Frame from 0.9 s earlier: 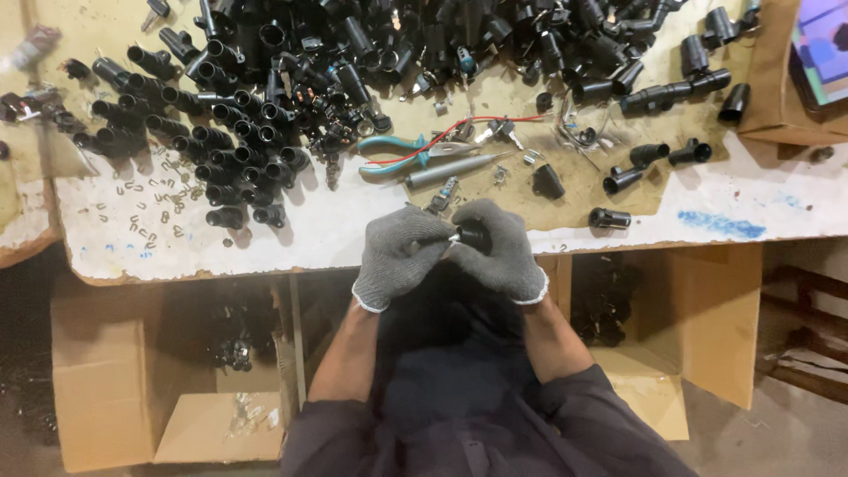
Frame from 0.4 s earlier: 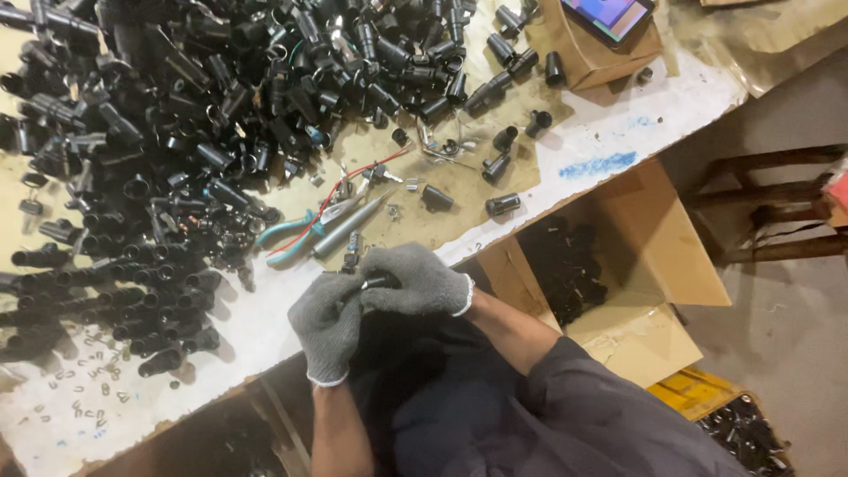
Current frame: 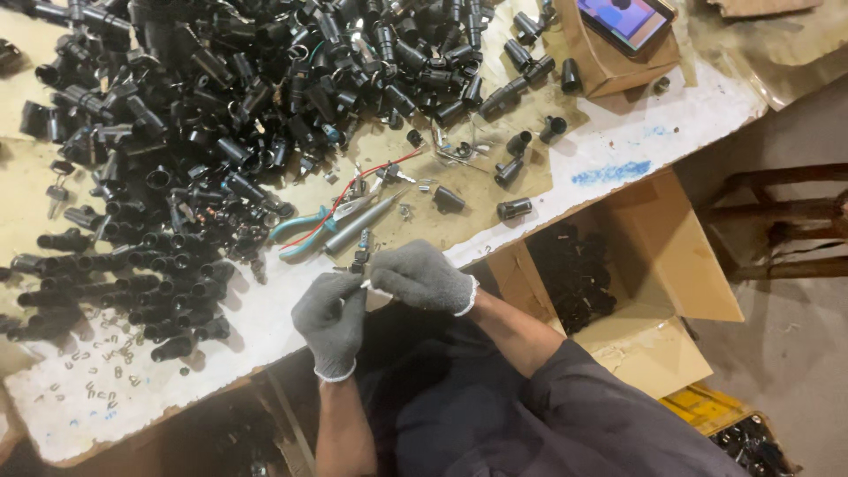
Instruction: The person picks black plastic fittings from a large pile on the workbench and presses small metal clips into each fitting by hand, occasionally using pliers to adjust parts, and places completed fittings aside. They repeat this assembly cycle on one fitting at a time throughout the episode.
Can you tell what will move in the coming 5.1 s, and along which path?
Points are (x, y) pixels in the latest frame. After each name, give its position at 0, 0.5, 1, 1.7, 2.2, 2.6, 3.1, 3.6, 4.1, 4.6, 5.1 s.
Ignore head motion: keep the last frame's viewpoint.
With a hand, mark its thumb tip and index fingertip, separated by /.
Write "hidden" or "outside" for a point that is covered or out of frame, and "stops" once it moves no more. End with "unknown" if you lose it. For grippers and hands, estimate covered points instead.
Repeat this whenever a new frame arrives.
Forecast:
black plastic fitting: (393, 280) (395, 282) (398, 284) (291, 269) (279, 276) stops
small metal key with black head: (366, 282) hidden hidden (349, 267) hidden hidden hidden hidden hidden hidden hidden
dark cylindrical lock insert: hidden hidden hidden hidden hidden hidden hidden hidden (385, 149) (411, 217) (391, 216)
left hand: (360, 285)/(358, 278) (374, 277)/(371, 268) (415, 278)/(390, 259) (297, 269)/(276, 262) (288, 270)/(262, 260) (365, 283)/(345, 266) (292, 385)/(281, 377) (307, 376)/(292, 373) (335, 313)/(322, 308) (343, 280)/(333, 275) (331, 302)/(318, 299)
right hand: (376, 279)/(382, 282) (391, 253)/(387, 273) (425, 248)/(399, 242) (356, 273)/(358, 260) (367, 268)/(363, 260) (379, 287)/(370, 284) (388, 271)/(380, 266) (355, 125)/(353, 119) (381, 145)/(388, 133) (416, 207)/(393, 207) (403, 203)/(379, 197)

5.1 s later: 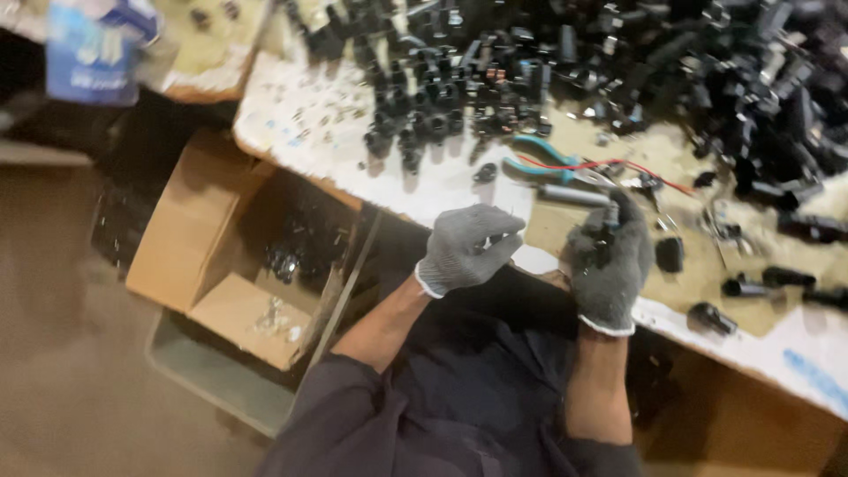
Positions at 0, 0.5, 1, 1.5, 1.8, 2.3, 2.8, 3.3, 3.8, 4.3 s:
dark cylindrical lock insert: (610, 219) (611, 217) (614, 216) (599, 215) (590, 215) (575, 215) (581, 212) (566, 213) (557, 213) (549, 214)
left hand: (509, 233)/(508, 222) (317, 179)/(320, 145) (332, 195)/(339, 164) (340, 214)/(339, 219) (373, 203)/(374, 200) (552, 221)/(550, 216) (568, 228)/(576, 220) (548, 210)/(562, 203) (533, 198)/(540, 189) (530, 190)/(537, 179)
right hand: (637, 221)/(617, 194) (617, 223)/(618, 189) (618, 218)/(619, 190) (593, 223)/(595, 195) (585, 223)/(586, 190) (568, 225)/(579, 192) (570, 221)/(574, 193) (559, 228)/(563, 197) (579, 236)/(574, 194) (544, 238)/(562, 187)

